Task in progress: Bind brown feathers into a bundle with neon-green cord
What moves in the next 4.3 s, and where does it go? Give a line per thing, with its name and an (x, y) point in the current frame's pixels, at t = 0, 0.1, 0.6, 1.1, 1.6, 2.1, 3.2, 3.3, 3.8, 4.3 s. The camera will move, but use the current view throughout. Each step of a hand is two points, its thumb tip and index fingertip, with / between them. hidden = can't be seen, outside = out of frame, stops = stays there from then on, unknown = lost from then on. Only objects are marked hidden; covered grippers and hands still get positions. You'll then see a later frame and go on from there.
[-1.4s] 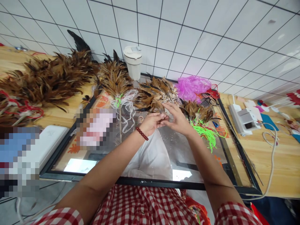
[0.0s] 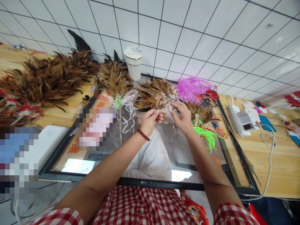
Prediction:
right hand: (170, 112)/(169, 104) (172, 111)/(169, 110) (171, 118)/(169, 119) (166, 114)/(167, 114) (167, 113)/(166, 112) (173, 114)/(172, 116) (172, 114)/(171, 114) (170, 112)/(170, 112) (165, 111)/(170, 111) (162, 115)/(165, 116)

